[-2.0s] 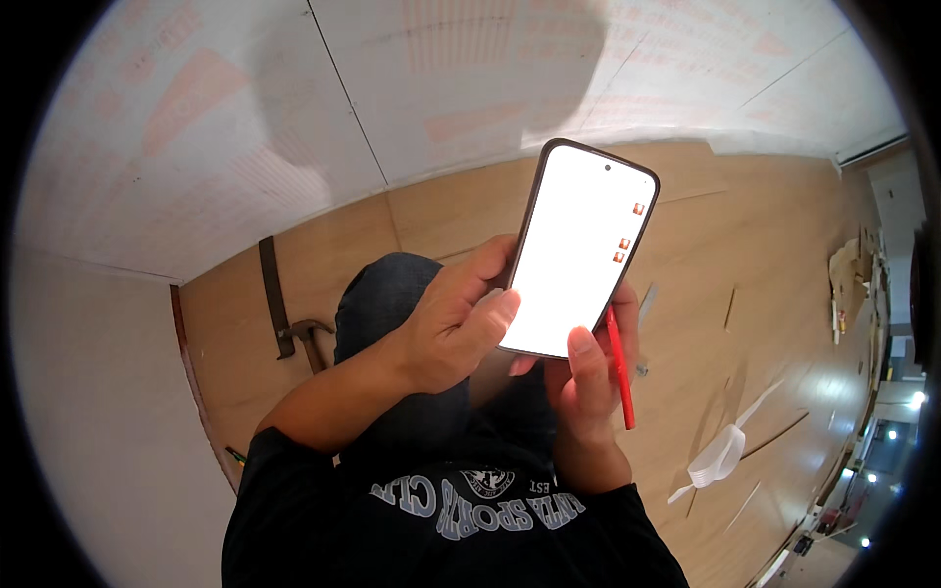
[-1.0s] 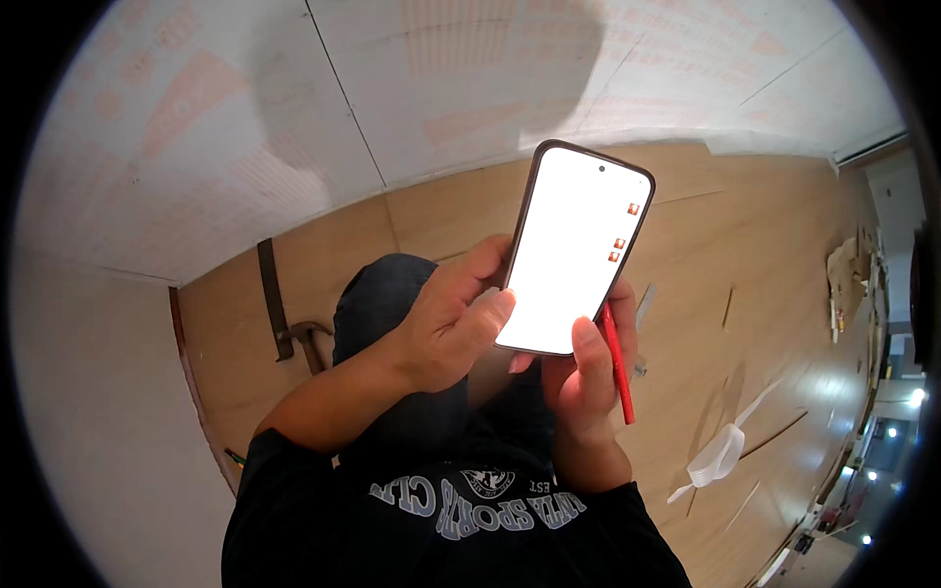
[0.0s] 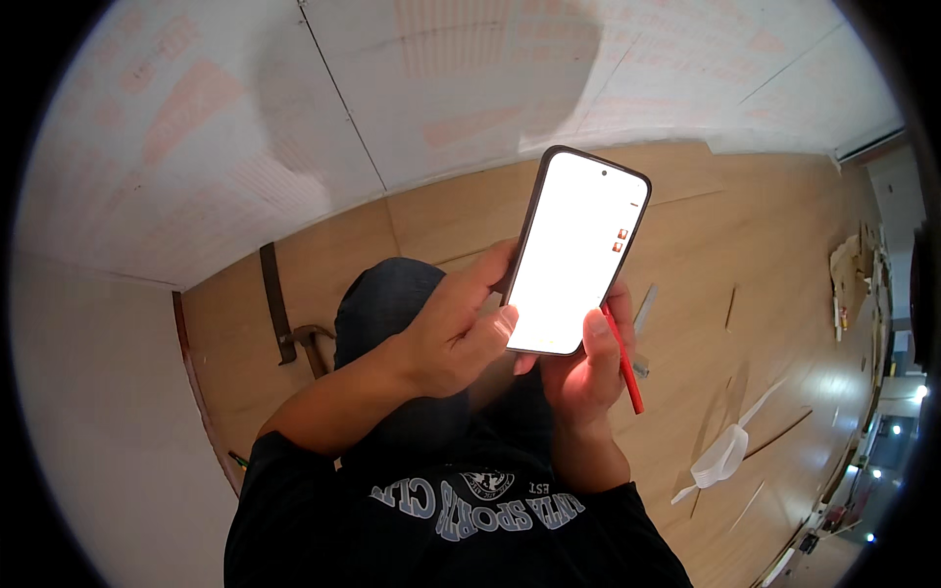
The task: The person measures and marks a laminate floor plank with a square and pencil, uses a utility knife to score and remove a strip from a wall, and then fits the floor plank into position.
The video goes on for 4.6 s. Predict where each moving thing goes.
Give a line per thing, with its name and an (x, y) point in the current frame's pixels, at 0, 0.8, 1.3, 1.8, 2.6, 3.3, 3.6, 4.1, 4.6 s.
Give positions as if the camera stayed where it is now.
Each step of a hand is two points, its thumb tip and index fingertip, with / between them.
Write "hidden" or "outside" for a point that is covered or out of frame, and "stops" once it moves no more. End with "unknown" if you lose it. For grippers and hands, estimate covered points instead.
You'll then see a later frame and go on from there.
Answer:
smartphone with bright screen: (575, 251) (561, 246) (532, 232) (526, 234) (537, 234) (534, 233) (535, 235) (545, 240) (544, 239)
red pencil: (623, 360) (624, 353) (598, 347) (594, 338) (601, 336) (590, 345) (586, 350) (599, 351) (596, 352)
left hand: (513, 316)/(549, 246) (497, 317)/(533, 251) (492, 262)/(510, 235) (469, 256)/(507, 230) (482, 284)/(514, 228) (473, 280)/(512, 229) (482, 279)/(506, 229) (496, 309)/(512, 235) (480, 300)/(512, 238)
right hand: (601, 310)/(576, 262) (601, 281)/(557, 259) (565, 291)/(536, 253) (539, 321)/(538, 249) (547, 308)/(546, 247) (532, 315)/(546, 251) (529, 319)/(544, 251) (546, 307)/(551, 258) (547, 313)/(552, 253)

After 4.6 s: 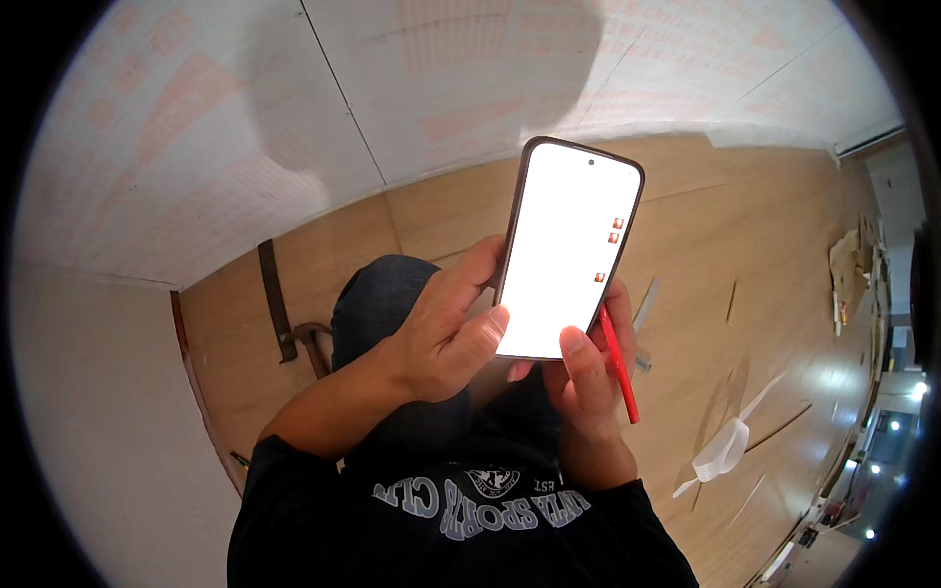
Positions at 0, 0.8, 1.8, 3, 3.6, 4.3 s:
red pencil: (619, 365) (636, 379) (616, 365) (604, 370) (616, 373) (628, 365)
left hand: (503, 314)/(533, 246) (512, 322)/(541, 254) (523, 324)/(534, 244) (492, 283)/(538, 250) (498, 283)/(546, 262) (498, 320)/(537, 232)
right hand: (572, 326)/(573, 261) (613, 296)/(568, 265) (571, 328)/(576, 256) (573, 332)/(565, 263) (588, 333)/(568, 276) (594, 317)/(572, 266)

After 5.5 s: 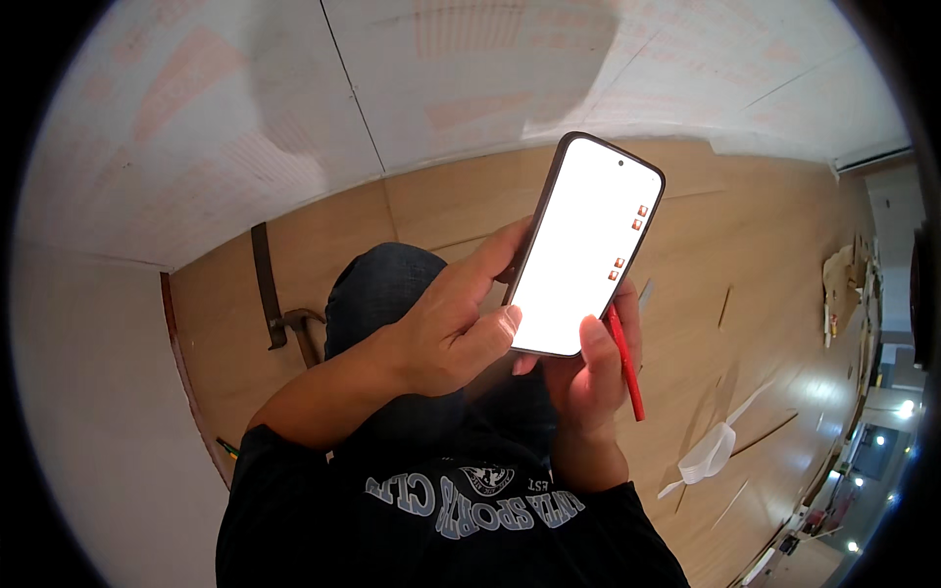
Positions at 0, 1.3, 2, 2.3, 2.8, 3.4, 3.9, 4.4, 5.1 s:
left hand: (514, 316)/(554, 219) (516, 308)/(555, 231) (525, 309)/(542, 238) (531, 325)/(548, 248) (518, 316)/(547, 235) (522, 318)/(552, 242) (528, 319)/(547, 244) (521, 317)/(549, 234) (531, 320)/(548, 238)

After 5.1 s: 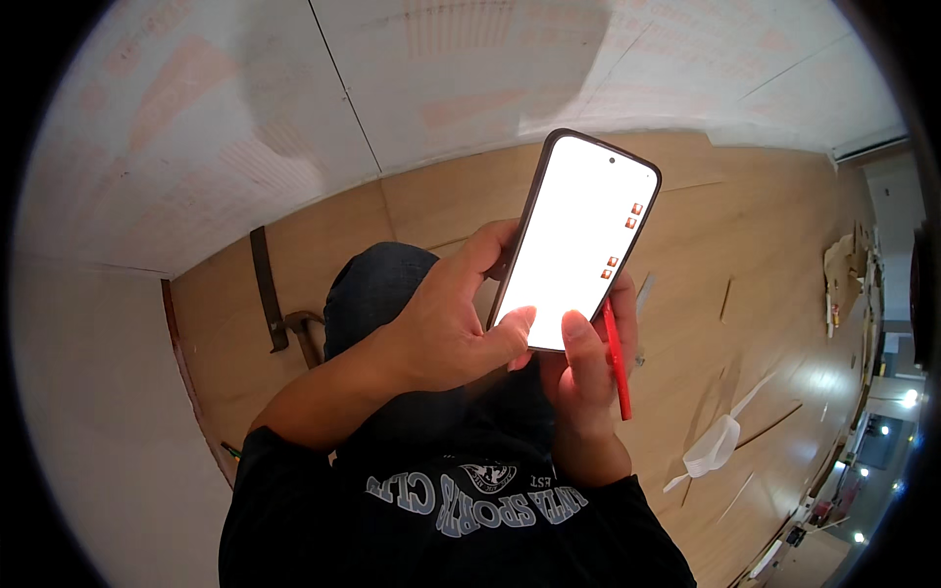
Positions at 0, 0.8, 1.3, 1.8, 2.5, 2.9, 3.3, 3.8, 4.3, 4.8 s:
left hand: (521, 314)/(537, 232) (501, 295)/(542, 235) (503, 292)/(546, 234) (501, 297)/(547, 233) (501, 295)/(548, 235) (507, 286)/(535, 220) (506, 288)/(534, 223) (526, 314)/(536, 230) (529, 318)/(537, 236) (493, 282)/(543, 226)

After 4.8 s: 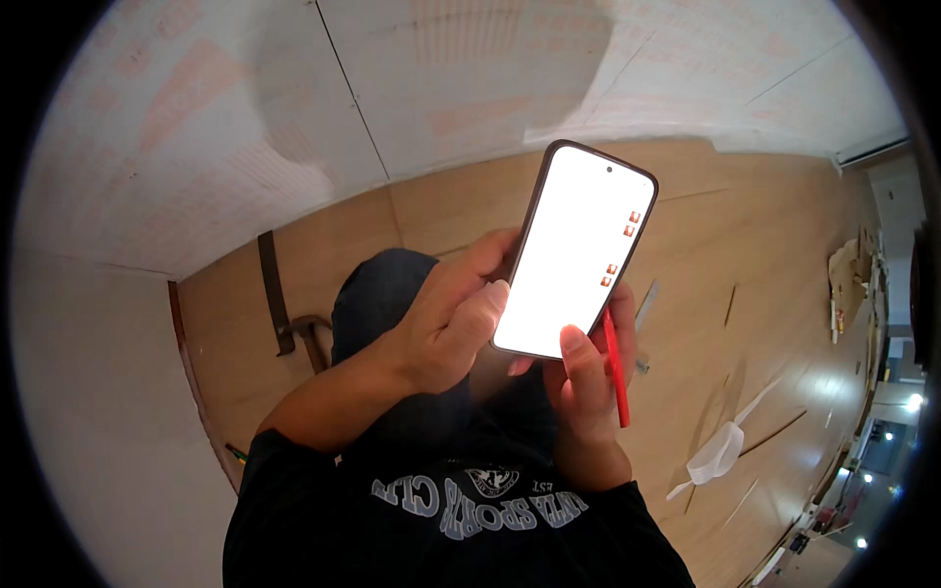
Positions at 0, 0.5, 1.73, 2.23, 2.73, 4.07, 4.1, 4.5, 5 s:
smartphone with bright screen: (575, 250) (576, 251) (571, 274) stops
red pencil: (616, 367) (619, 370) (611, 392) (613, 390) (609, 392) stops
left hand: (501, 292)/(551, 238) (506, 296)/(543, 244) (504, 323)/(534, 258) (522, 349)/(537, 257) (507, 338)/(533, 256) (507, 361)/(535, 252) (509, 363)/(537, 253) (502, 354)/(535, 249) (491, 329)/(536, 263)
right hand: (572, 328)/(578, 263) (592, 319)/(577, 266) (574, 361)/(571, 286) (572, 352)/(581, 284) (549, 359)/(572, 283) (555, 360)/(576, 286) (559, 359)/(579, 286) (548, 364)/(574, 286) (556, 366)/(571, 289)

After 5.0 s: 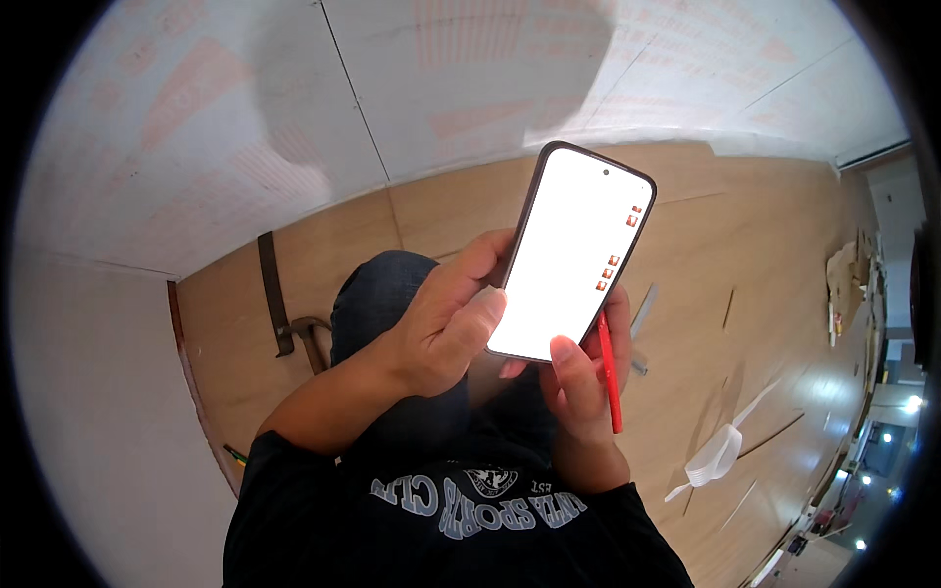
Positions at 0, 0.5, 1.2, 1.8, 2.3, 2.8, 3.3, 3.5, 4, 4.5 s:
smartphone with bright screen: (570, 253) (569, 254) (568, 260) (458, 249) (372, 276) (442, 253) (483, 221) (483, 219) (480, 220) (512, 203)
red pencil: (610, 372) (621, 361) (634, 381) (536, 292) (633, 337) (649, 347) (640, 361) (671, 402) (774, 344) hidden
metal try square: (638, 322) (638, 322) (638, 322) (638, 322) (626, 315) (653, 329) (647, 338) (679, 373) (779, 326) (695, 281)
left hand: (496, 301)/(539, 240) (496, 272)/(546, 245) (377, 257)/(400, 207) (463, 145)/(452, 179) (363, 239)/(373, 251) (434, 222)/(436, 233) (464, 197)/(462, 207) (459, 201)/(456, 201) (454, 198)/(443, 205) (424, 219)/(417, 223)
right hand: (561, 341)/(572, 269) (594, 314)/(567, 264) (622, 304)/(574, 280) (498, 250)/(471, 240) (621, 326)/(629, 320) (638, 342)/(658, 339) (631, 360)/(646, 354) (662, 399)/(679, 393) (773, 337)/(778, 338) (690, 332)/(692, 328)

